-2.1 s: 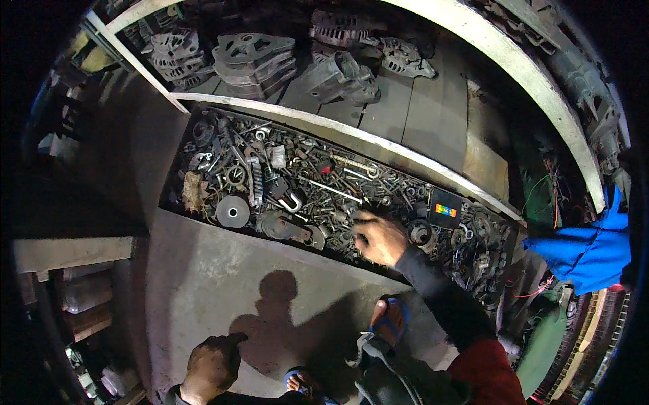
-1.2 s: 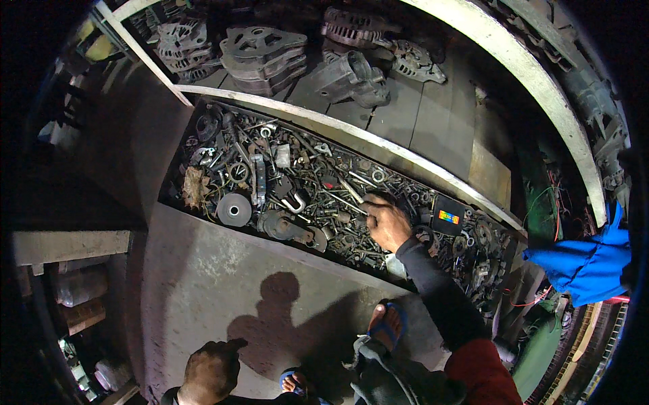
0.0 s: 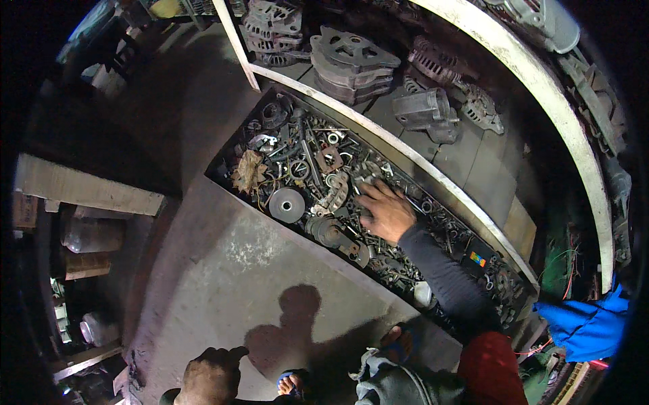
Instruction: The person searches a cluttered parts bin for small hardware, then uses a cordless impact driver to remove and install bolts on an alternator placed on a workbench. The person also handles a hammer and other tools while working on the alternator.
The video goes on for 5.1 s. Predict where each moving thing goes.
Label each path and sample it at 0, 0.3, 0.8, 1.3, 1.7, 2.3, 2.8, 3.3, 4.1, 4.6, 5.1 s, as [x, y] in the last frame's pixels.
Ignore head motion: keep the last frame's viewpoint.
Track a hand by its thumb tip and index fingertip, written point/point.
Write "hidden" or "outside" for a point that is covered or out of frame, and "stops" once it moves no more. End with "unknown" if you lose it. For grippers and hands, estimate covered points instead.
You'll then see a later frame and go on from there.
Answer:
small steel nut: hidden hidden hidden hidden [386, 205] [397, 224] hidden hidden hidden hidden hidden
left hand: [237, 369]/[246, 353] [229, 380]/[241, 365] [228, 385]/[240, 373] [229, 384]/[241, 370] [226, 385]/[237, 371] [239, 371]/[248, 356] unknown
right hand: [363, 221]/[361, 197] [417, 252]/[411, 241] [376, 213]/[366, 196] [382, 212]/[372, 202] [381, 212]/[384, 201] [395, 225]/[391, 218] unknown

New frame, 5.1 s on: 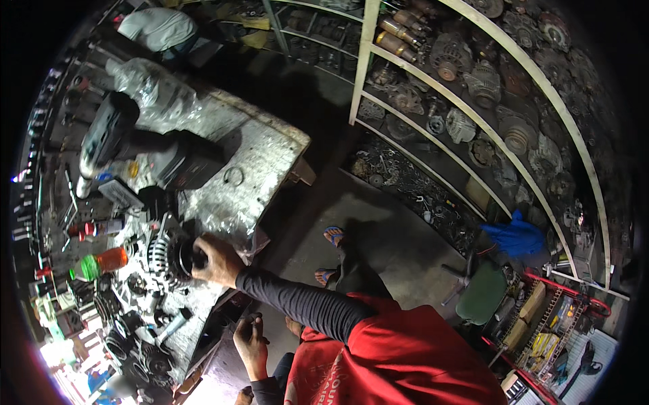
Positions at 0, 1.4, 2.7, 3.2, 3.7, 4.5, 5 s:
small steel nut: [198, 258] [403, 239] [403, 199] hidden hidden hidden hidden
curved rectifier plate: [393, 177] [393, 177] [393, 177] [392, 178] [415, 192] hidden hidden
rusty square plate with hole: [391, 162] [391, 162] [391, 162] [407, 180] [423, 197] hidden hidden
belt tensioner arm: [395, 191] [395, 191] [395, 191] [395, 191] [395, 191] [419, 194] hidden
left hand: [256, 316]/[260, 318] [396, 243]/[396, 238] [401, 193]/[404, 196] [382, 202]/[380, 205] [370, 215]/[367, 218] [367, 225]/[365, 223] [363, 225]/[362, 224]
right hand: [194, 270]/[197, 247] [406, 241]/[405, 235] [406, 199]/[404, 197] [394, 183]/[390, 174] [426, 199]/[425, 196] [422, 202]/[416, 195] [388, 184]/[379, 175]

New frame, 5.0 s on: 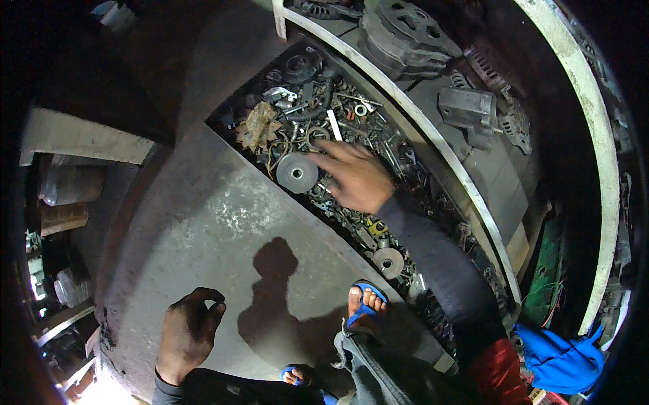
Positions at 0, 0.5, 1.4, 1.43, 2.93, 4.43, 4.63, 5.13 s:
large grey pulley disc: [297, 173] [341, 189] [408, 217] stops
rusty alternator fan: [259, 127] [259, 127] [259, 127] [259, 127] [292, 154] [322, 176] stops
left hand: [216, 308]/[216, 304] [206, 300]/[205, 295] [204, 306]/[208, 294] [202, 308]/[206, 295] [208, 337]/[209, 319] stops
right hand: [336, 190]/[312, 160] [355, 208]/[324, 183] [361, 172]/[339, 158] [368, 171]/[347, 157] [323, 147]/[306, 128] [321, 113]/[317, 91] [326, 142]/[314, 119] [347, 182]/[334, 172]

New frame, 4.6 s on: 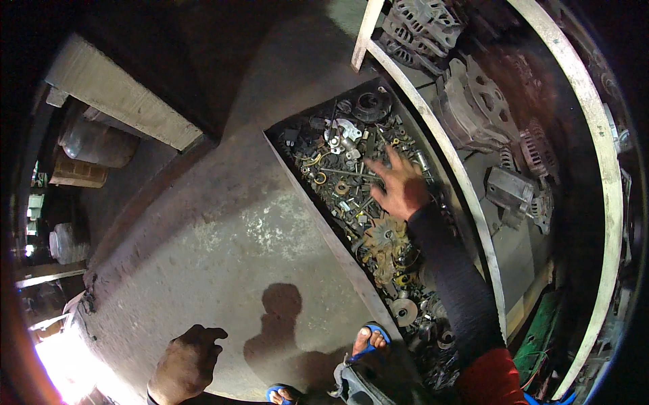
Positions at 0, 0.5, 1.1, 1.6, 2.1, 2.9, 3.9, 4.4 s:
black round bearing housing: [372, 104] [372, 104] [372, 104] [369, 103] [354, 145] [337, 189] stops
left hand: [220, 352]/[226, 338] [217, 349]/[224, 335] [217, 342]/[224, 329] [218, 333]/[225, 323] [220, 341]/[227, 334] [217, 340]/[218, 343] [212, 344]/[222, 336] [199, 350]/[209, 342]
right hand: [374, 186]/[369, 160] [389, 232]/[379, 220] [384, 196]/[380, 179] [361, 120]/[370, 92] [349, 176]/[354, 151] [299, 149]/[295, 128] [325, 178]/[320, 157] [364, 172]/[356, 157]

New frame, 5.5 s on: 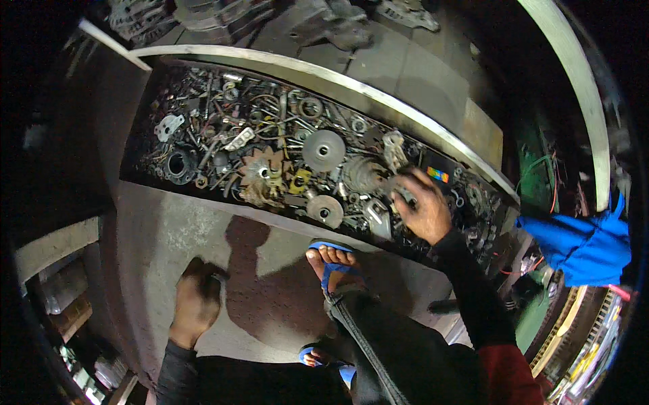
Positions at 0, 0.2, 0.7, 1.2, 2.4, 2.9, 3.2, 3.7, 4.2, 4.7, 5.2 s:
black tray of scrap hardware: [314, 157] [314, 157] [314, 157] [314, 157] [314, 157] [314, 157] [314, 157] [314, 157] [375, 179] [360, 198] [491, 181]
small brownish pulley: [324, 212] [324, 212] [265, 173] [259, 163] [259, 163] [259, 163] [259, 163] [259, 163] [259, 163] hidden hidden
left hand: [216, 283]/[225, 274] [297, 227]/[301, 209] [261, 172]/[251, 156] [248, 176]/[241, 162] [305, 207]/[308, 199] [349, 276]/[353, 264] [359, 254]/[362, 255] [281, 210]/[278, 196] [237, 218]/[230, 214] [252, 185]/[244, 191] [277, 288]/[277, 275]
right hand: [394, 197]/[393, 178] [383, 232]/[380, 209] [406, 242]/[404, 225] [364, 238]/[349, 232] [399, 263]/[395, 248] [366, 279]/[362, 265] [384, 271]/[374, 264] [389, 272]/[391, 262] [401, 270]/[402, 269] [418, 232]/[420, 233] [414, 289]/[413, 280]

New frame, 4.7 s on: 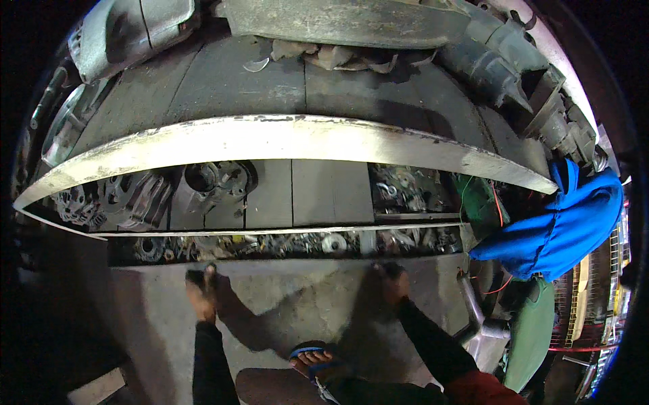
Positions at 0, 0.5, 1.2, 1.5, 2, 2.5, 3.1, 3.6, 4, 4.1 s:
black tray of scrap hardware: [289, 246] [412, 183] hidden hidden hidden hidden hidden hidden hidden hidden
left hand: [209, 259]/[206, 266] [249, 342]/[248, 332] unknown
right hand: [375, 262]/[379, 263] [376, 314]/[375, 307] unknown

